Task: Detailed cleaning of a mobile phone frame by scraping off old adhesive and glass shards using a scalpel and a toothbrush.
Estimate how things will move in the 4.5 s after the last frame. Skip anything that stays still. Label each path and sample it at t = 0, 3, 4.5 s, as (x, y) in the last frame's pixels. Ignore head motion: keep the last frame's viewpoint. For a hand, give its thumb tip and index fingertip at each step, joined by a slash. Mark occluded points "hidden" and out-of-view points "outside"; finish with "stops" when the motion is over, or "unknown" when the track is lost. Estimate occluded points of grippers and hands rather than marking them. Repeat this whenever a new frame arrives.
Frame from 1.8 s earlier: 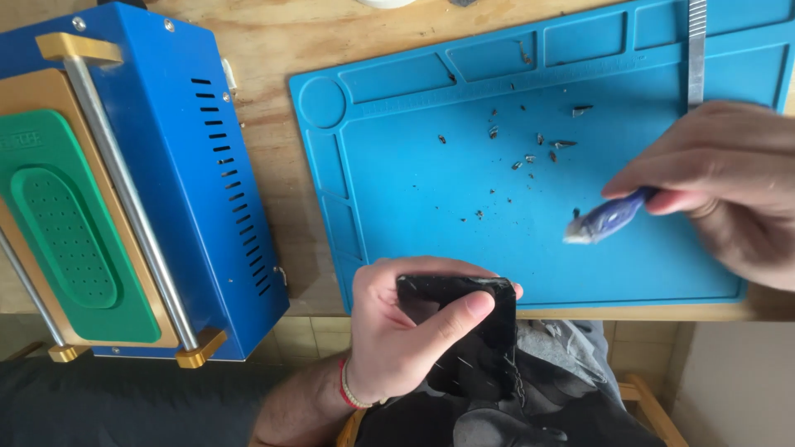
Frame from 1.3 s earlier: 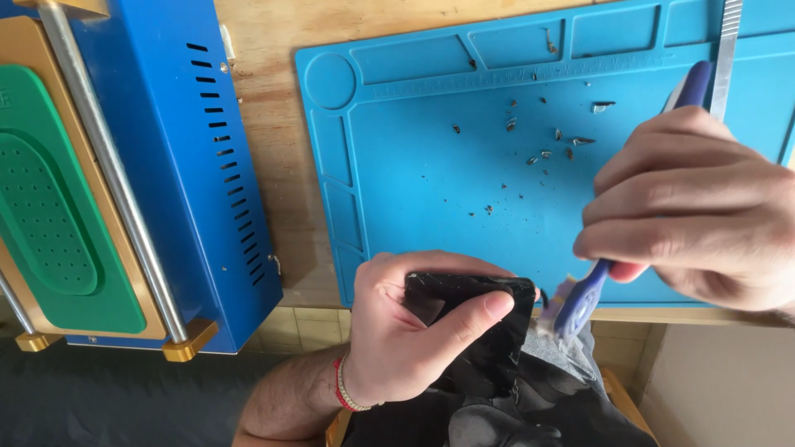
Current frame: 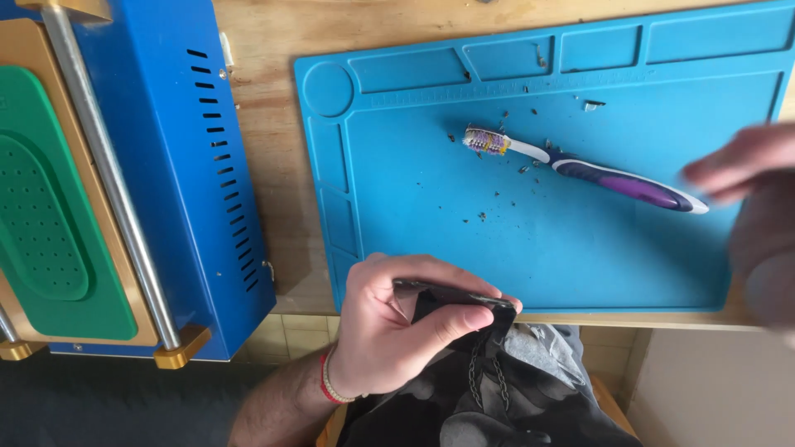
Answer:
black cracked phone: (462, 317) (462, 277) (459, 283)
left hand: (490, 311)/(489, 297) (494, 263)/(493, 260) (489, 263)/(488, 245)

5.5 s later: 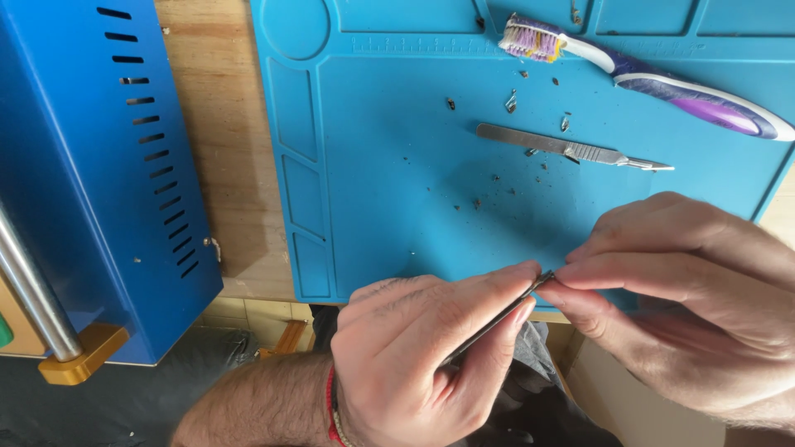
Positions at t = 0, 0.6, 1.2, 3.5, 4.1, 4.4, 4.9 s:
black cracked phone: (494, 323) (498, 324) (501, 326) (437, 361) (441, 345) (437, 338) (433, 335)
left hand: (520, 293)/(524, 272) (527, 296)/(528, 273) (530, 301)/(533, 282) (482, 316)/(482, 288) (497, 309)/(489, 282) (487, 291)/(485, 271) (482, 288)/(479, 265)
right hand: (549, 290)/(566, 264) (548, 283)/(563, 264) (561, 279)/(569, 275) outside (685, 30)/(704, 7) (626, 87)/(658, 70) (675, 136)/(603, 130)

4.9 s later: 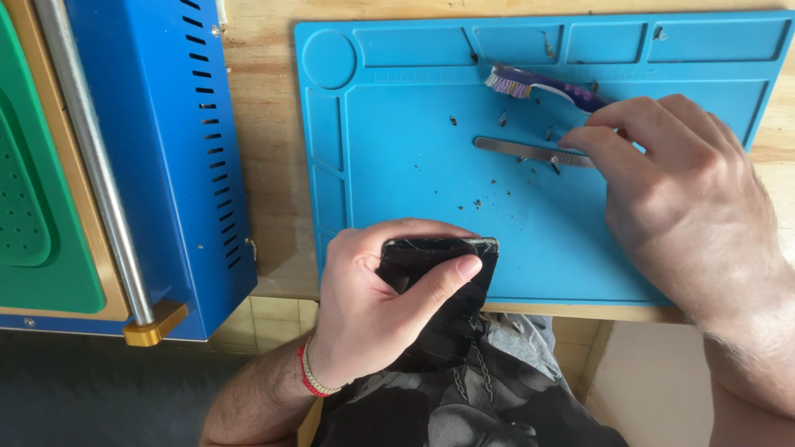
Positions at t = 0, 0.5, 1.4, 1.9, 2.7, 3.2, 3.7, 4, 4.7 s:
black cracked phone: (440, 302) (449, 303) (468, 281) (479, 284) stops
purple and white toothbrush: (599, 107) (620, 87) stops
metal scalpel: (558, 156) (563, 166) (658, 195) (657, 191) (653, 178) (652, 179) stops
left hand: (478, 260)/(476, 245) (488, 256)/(486, 242) (491, 229)/(486, 215) (500, 233)/(498, 220) (505, 221)/(502, 214) (505, 226)/(502, 213) (503, 225)/(504, 216) (509, 226)/(507, 213) (510, 226)/(511, 217)
right hand: (636, 143)/(576, 140) (558, 155)/(579, 169) (601, 209)/(603, 201) (605, 194)/(607, 189) (596, 182)/(603, 184) (605, 179)/(611, 174) (594, 191)/(600, 184) (605, 185)/(607, 177) (607, 186)/(613, 178)

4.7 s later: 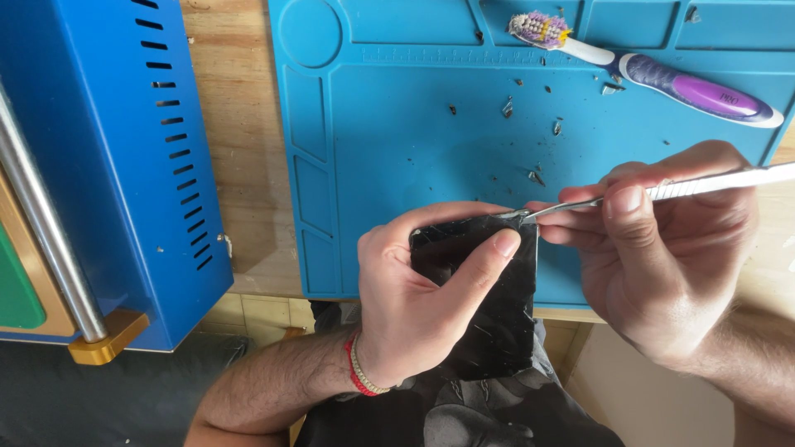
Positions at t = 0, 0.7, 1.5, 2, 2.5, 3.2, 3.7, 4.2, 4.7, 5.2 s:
black cracked phone: (479, 297) (480, 295) (476, 295) (466, 293) (466, 290) (460, 289) (470, 289) (473, 292) (456, 303) (454, 305)
metal scalpel: (671, 190) (667, 187) (663, 173) (649, 173) (634, 160) (754, 166) (615, 261) (630, 245) (652, 167) (644, 165)
left hand: (510, 233)/(511, 221) (509, 229)/(505, 215) (505, 229)/(502, 216) (498, 228)/(496, 216) (500, 220)/(498, 211) (492, 227)/(489, 210) (511, 242)/(509, 218) (515, 242)/(510, 219) (496, 244)/(491, 226) (495, 246)/(491, 229)
right hand: (619, 188)/(628, 180) (611, 182)/(625, 174) (609, 176)/(612, 177) (591, 181)/(603, 176) (582, 174)/(584, 177) (686, 165)/(666, 160) (533, 222)/(530, 211) (533, 224)/(530, 215) (570, 132)/(612, 156) (619, 141)/(583, 152)

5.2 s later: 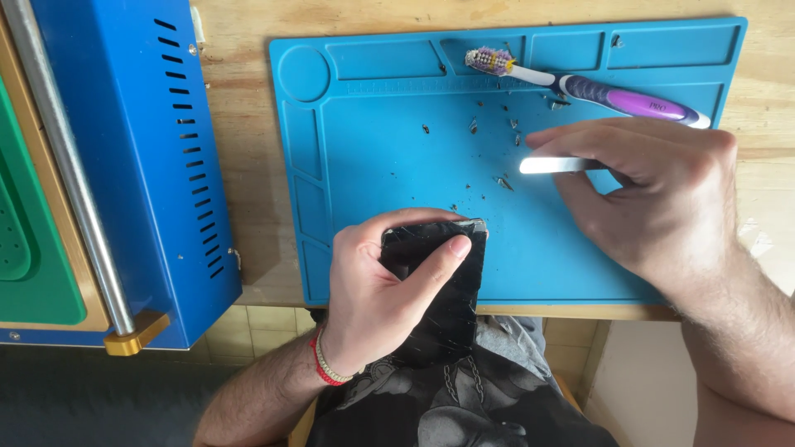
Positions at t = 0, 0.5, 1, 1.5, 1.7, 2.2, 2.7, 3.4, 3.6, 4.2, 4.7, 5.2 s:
black cracked phone: (435, 293) (437, 300) (426, 303) (421, 297) (417, 294) (426, 289) (445, 299) (439, 295) (416, 289) (420, 296) (413, 290) (415, 298)
purple and white toothbrush: (586, 89) (586, 89) (586, 89) (589, 83) (596, 81) (603, 193) (571, 216) (603, 179) (672, 136) (558, 214) (557, 210) (554, 217)
metal scalpel: (586, 164) (616, 132) (644, 47) (644, 14) stops
left hand: (465, 238)/(464, 226) (472, 248)/(473, 236) (458, 250)/(457, 239) (449, 241)/(446, 225) (449, 234)/(451, 224) (458, 239)/(459, 218) (485, 256)/(495, 242) (477, 274)/(490, 196) (452, 236)/(422, 141) (452, 245)/(450, 229) (442, 238)/(443, 214) (454, 253)/(401, 141)
right hand: (568, 147)/(537, 157) (583, 119)/(569, 128) (608, 92)/(635, 7) (552, 89)/(593, 61) (578, 79)/(591, 65) (590, 212)/(565, 184) (553, 228)/(547, 217) (563, 192)/(551, 184) (651, 154)/(616, 114) (535, 219)/(511, 206) (533, 209)/(508, 205) (523, 219)/(503, 216)

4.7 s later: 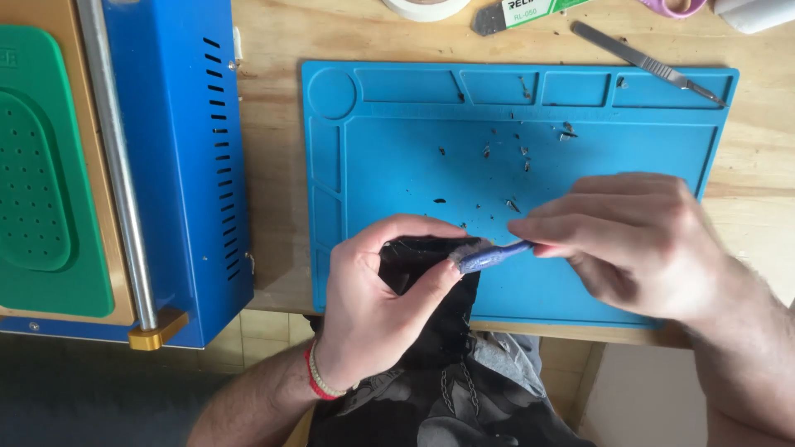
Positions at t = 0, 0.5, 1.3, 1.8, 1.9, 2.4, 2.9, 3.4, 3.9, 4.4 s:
black cracked phone: (430, 304) (434, 311) (434, 314) (432, 326) (441, 331) (452, 341) (448, 343) (445, 329) (445, 321) (464, 311)
purple and white toothbrush: (565, 236) (562, 243) (556, 244) (628, 183) (607, 227) (580, 245) (572, 235) (578, 235) (639, 231) (631, 284)
left hand: (460, 256)/(461, 234) (472, 271)/(427, 166) (469, 268)/(430, 170) (473, 283)/(435, 169) (479, 286)/(461, 185) (496, 309)/(486, 203) (497, 307)/(480, 200) (499, 303)/(474, 184) (489, 304)/(451, 193) (504, 295)/(473, 197)
right hand: (543, 234)/(520, 229) (534, 242)/(515, 239) (526, 248)/(510, 240) (603, 183)/(588, 167) (610, 238)/(581, 224) (574, 266)/(543, 266) (558, 242)/(543, 260) (551, 237)/(536, 258) (571, 255)/(553, 241) (550, 275)/(533, 272)

